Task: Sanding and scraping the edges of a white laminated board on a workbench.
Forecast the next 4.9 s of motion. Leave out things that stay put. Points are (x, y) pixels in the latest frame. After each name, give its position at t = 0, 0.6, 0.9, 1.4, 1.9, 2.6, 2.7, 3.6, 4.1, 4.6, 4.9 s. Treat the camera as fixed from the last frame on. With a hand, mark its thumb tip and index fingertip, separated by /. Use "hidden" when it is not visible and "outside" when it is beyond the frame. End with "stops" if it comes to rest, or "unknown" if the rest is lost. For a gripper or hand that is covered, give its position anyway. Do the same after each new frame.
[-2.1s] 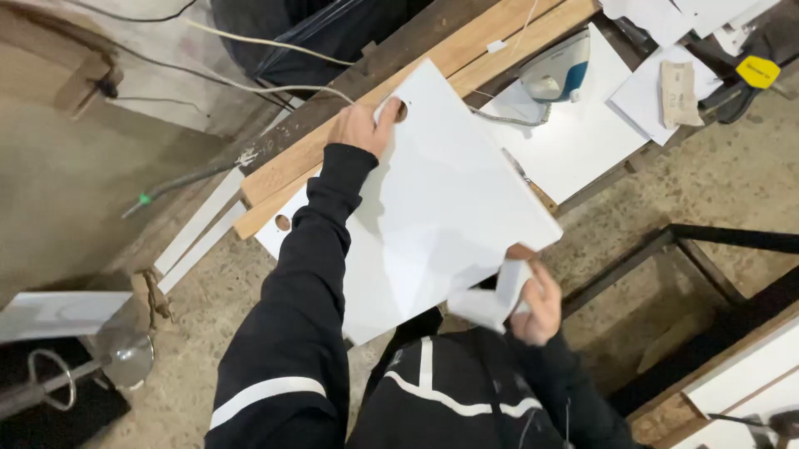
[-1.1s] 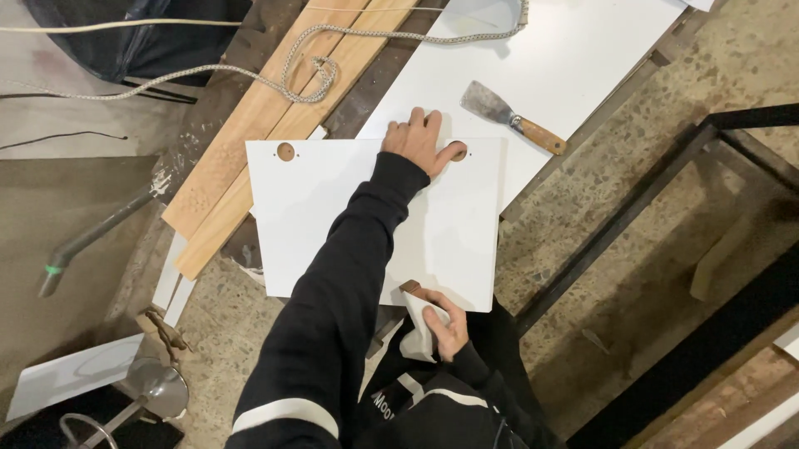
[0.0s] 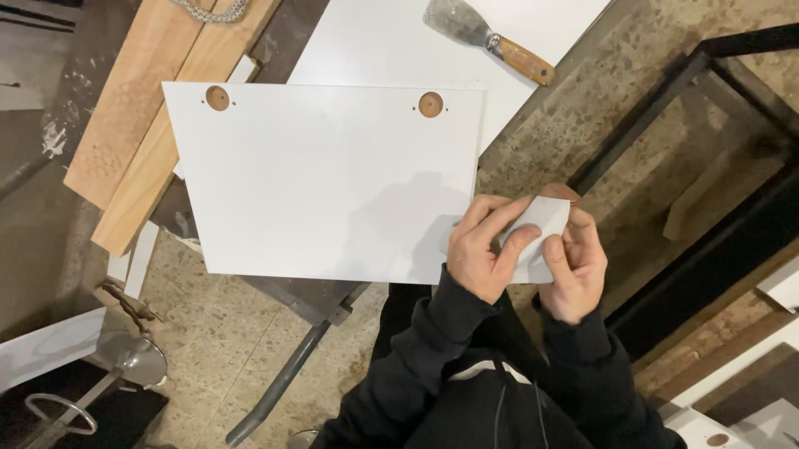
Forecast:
white laminated board with two hinge holes: (327, 183) (327, 183) (327, 183) (327, 183) (327, 183) (327, 183) (327, 183) (327, 183) (324, 163) (323, 164) (325, 157)
sandpaper wrapped around a wooden block: (539, 232) (541, 290) (566, 280) (586, 287) (551, 264) (529, 256) (528, 261) (525, 228) (462, 114) (415, 173) (427, 150)
left hand: (537, 228)/(528, 200) (552, 290)/(542, 244) (557, 308)/(561, 273) (572, 324)/(562, 274) (546, 293)/(521, 245) (514, 263)/(507, 221) (515, 264)/(515, 227) (469, 220)/(462, 188) (359, 103)/(321, 62) (356, 106)/(319, 61) (363, 104)/(325, 57)
right hand: (556, 238)/(561, 211) (577, 277)/(553, 247) (570, 284)/(568, 249) (550, 303)/(548, 263) (547, 296)/(546, 290) (523, 281)/(537, 257) (523, 280)/(533, 255) (527, 239)/(539, 225) (490, 130)/(473, 106) (443, 168)/(428, 157) (445, 157)/(432, 141)

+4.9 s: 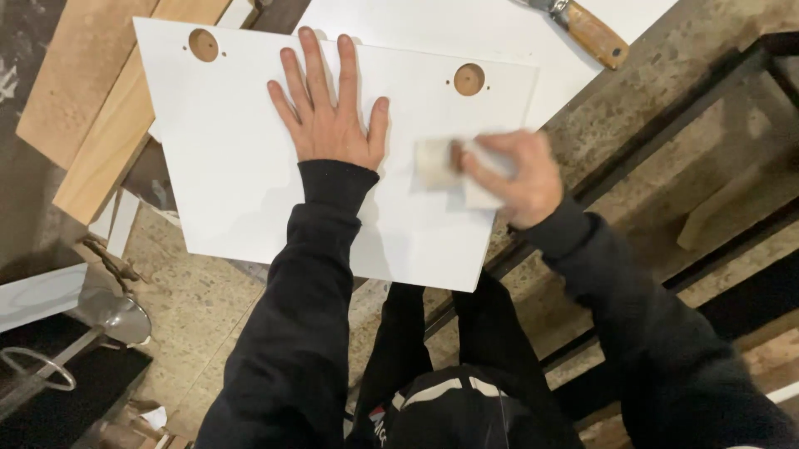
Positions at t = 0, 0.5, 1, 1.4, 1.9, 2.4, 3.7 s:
white laminated board with two hinge holes: (333, 160) (329, 168) (329, 162) (325, 162) (326, 161) (328, 160) (336, 143)
sandpaper wrapped around a wooden block: (458, 167) (463, 172) (513, 88) (513, 81) (498, 90) (485, 125) (531, 74)
right hand: (477, 176)/(466, 158) (480, 178)/(471, 162) (522, 112)/(517, 101) (523, 104)/(526, 69) (535, 108)/(522, 67) (495, 133)/(494, 123) (513, 137)/(521, 105)

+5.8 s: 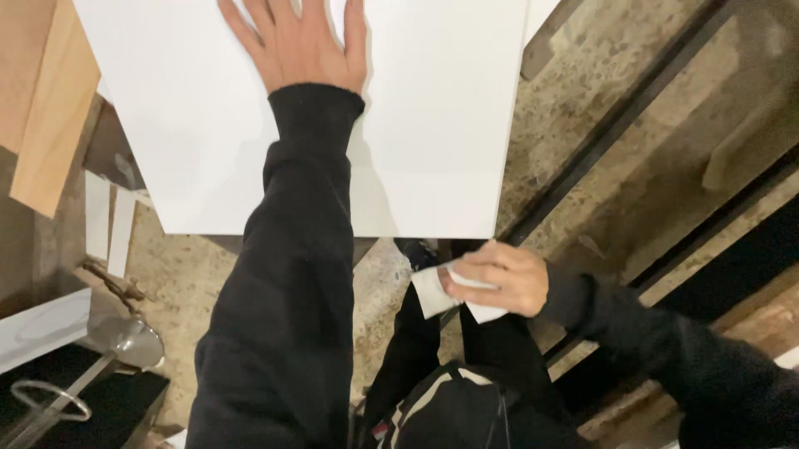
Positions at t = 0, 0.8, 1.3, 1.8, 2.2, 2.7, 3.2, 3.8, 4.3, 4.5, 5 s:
white laminated board with two hinge holes: (318, 94) (330, 86) (315, 94) (320, 99) (315, 97) (319, 97) (318, 94) (333, 111) (285, 200) (289, 211) (299, 199)
sandpaper wrapped around a wooden block: (452, 289) (492, 194) (482, 168) (489, 120) (483, 102) (480, 67) (501, 10) (503, 338) (582, 352) (589, 359) (564, 359)
left hand: (353, 5)/outside (367, 7)/outside (359, 17)/outside (361, 15)/outside (360, 15)/outside (362, 15)/outside (369, 10)/outside (429, 104)/(407, 34) (452, 179)/(476, 106) (463, 177)/(474, 101) (483, 159)/(489, 92)
right hand: (480, 263)/(457, 263) (500, 208)/(497, 182) (495, 153)/(492, 130) (499, 120)/(498, 95) (491, 102)/(494, 78) (484, 100)/(487, 64) (502, 77)/(500, 55) (513, 356)/(507, 336) (599, 369)/(597, 345) (604, 376)/(601, 352) (573, 374)/(575, 353)

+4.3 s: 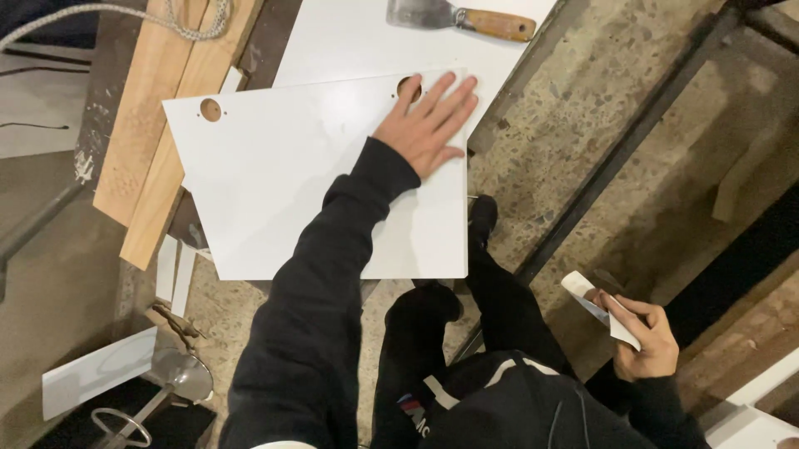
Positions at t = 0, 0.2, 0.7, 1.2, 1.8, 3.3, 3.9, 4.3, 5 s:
white laminated board with two hinge holes: (335, 182) (338, 191) (346, 181) (352, 171) (335, 152) (340, 154) (342, 146) (343, 149) (344, 140)
sandpaper wrapped around a wooden block: (599, 307) (606, 313) (583, 313) (580, 324) (547, 290) (465, 111) (486, 65) (484, 76) (495, 110)
left hand: (464, 159)/(475, 95) (473, 156)/(473, 91) (487, 139)/(483, 82) (497, 217)/(504, 159) (404, 83)/(376, 31) (378, 91)/(394, 35) (379, 86)/(394, 25) (380, 88)/(395, 28) (379, 82)/(394, 20)
right hand: (618, 322)/(610, 296) (624, 328)/(616, 302) (593, 327)/(591, 304) (585, 335)/(595, 317) (550, 303)/(571, 282) (476, 124)/(472, 94) (504, 77)/(499, 40) (484, 99)/(487, 70) (502, 133)/(501, 101)

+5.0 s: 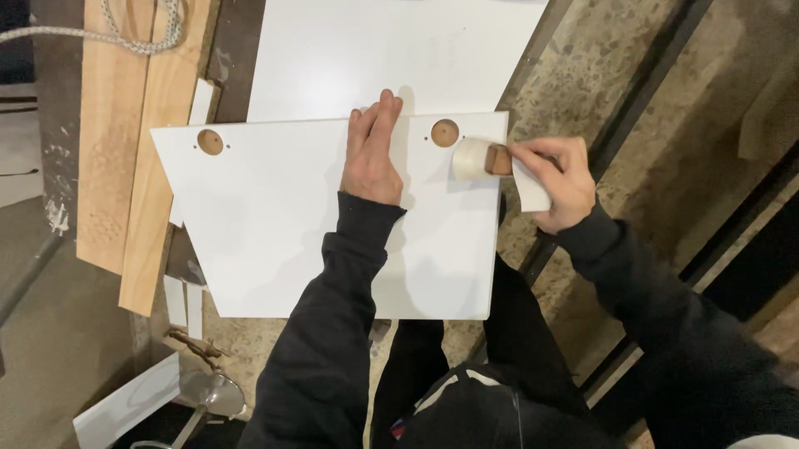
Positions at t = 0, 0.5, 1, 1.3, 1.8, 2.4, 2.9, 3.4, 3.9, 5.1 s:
white laminated board with two hinge holes: (342, 220) (338, 220) (337, 220) (335, 217) (340, 211) (342, 212) (346, 206) (349, 207) (357, 205) (337, 171)
sandpaper wrapped around a wooden block: (499, 167) (490, 178) (472, 146) (499, 169) (504, 115) (472, 173) (506, 96) (480, 211) (473, 311) (526, 342)
left hand: (372, 148)/(381, 91) (367, 145)/(374, 92) (371, 143)/(379, 88) (368, 144)/(376, 86) (372, 140)/(378, 82) (373, 137)/(381, 79) (374, 139)/(384, 73) (375, 134)/(386, 73) (384, 137)/(405, 82) (391, 92)/(395, 93)
right hand: (509, 188)/(506, 160) (506, 178)/(503, 149) (492, 148)/(489, 120) (511, 160)/(514, 140) (515, 134)/(520, 105) (494, 163)/(489, 141) (522, 120)/(520, 95) (485, 217)/(476, 202) (485, 295)/(470, 288) (541, 355)/(531, 328)

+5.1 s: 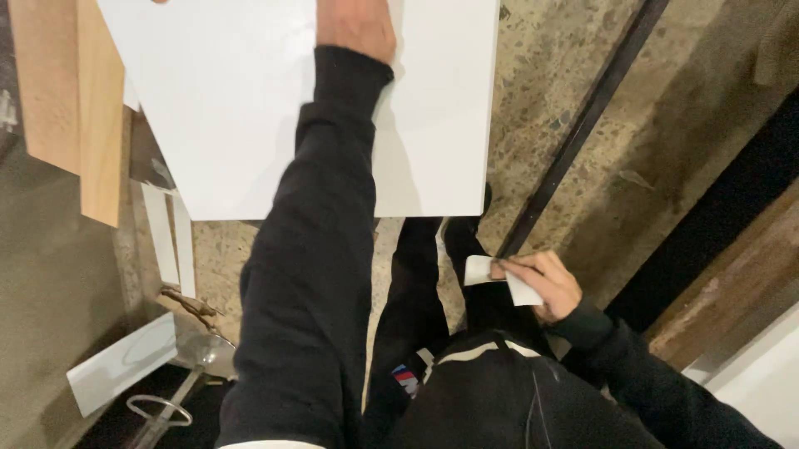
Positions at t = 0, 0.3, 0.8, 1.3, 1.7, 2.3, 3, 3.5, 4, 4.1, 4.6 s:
white laminated board with two hinge holes: (312, 90) (276, 126) (259, 157) (224, 168) (88, 211) (47, 214) (14, 214) (1, 207) (49, 178) (11, 192) (12, 205)
sandpaper wrapped around a wooden block: (502, 276) (540, 283) (429, 207) (368, 217) (328, 241) (377, 203) (327, 272) (255, 247) (320, 275) (423, 304) (452, 280)
left hand: (368, 2)/(372, 5) (440, 120)/(432, 58) (97, 70)/(11, 58) (27, 86)/(12, 103) outside (213, 316)/(41, 235) (241, 194)/(188, 194) (252, 191)/(179, 183) (240, 161)/(167, 67) (268, 161)/(77, 82) (217, 150)/outside
right hand: (517, 290)/(507, 259) (566, 307)/(555, 273) (440, 213)/(431, 187) (382, 226)/(374, 192) (360, 243)/(323, 217) (405, 213)/(368, 184) (380, 286)/(325, 292) (359, 272)/(257, 260) (397, 307)/(313, 290) (474, 314)/(412, 317) (503, 301)/(467, 298)

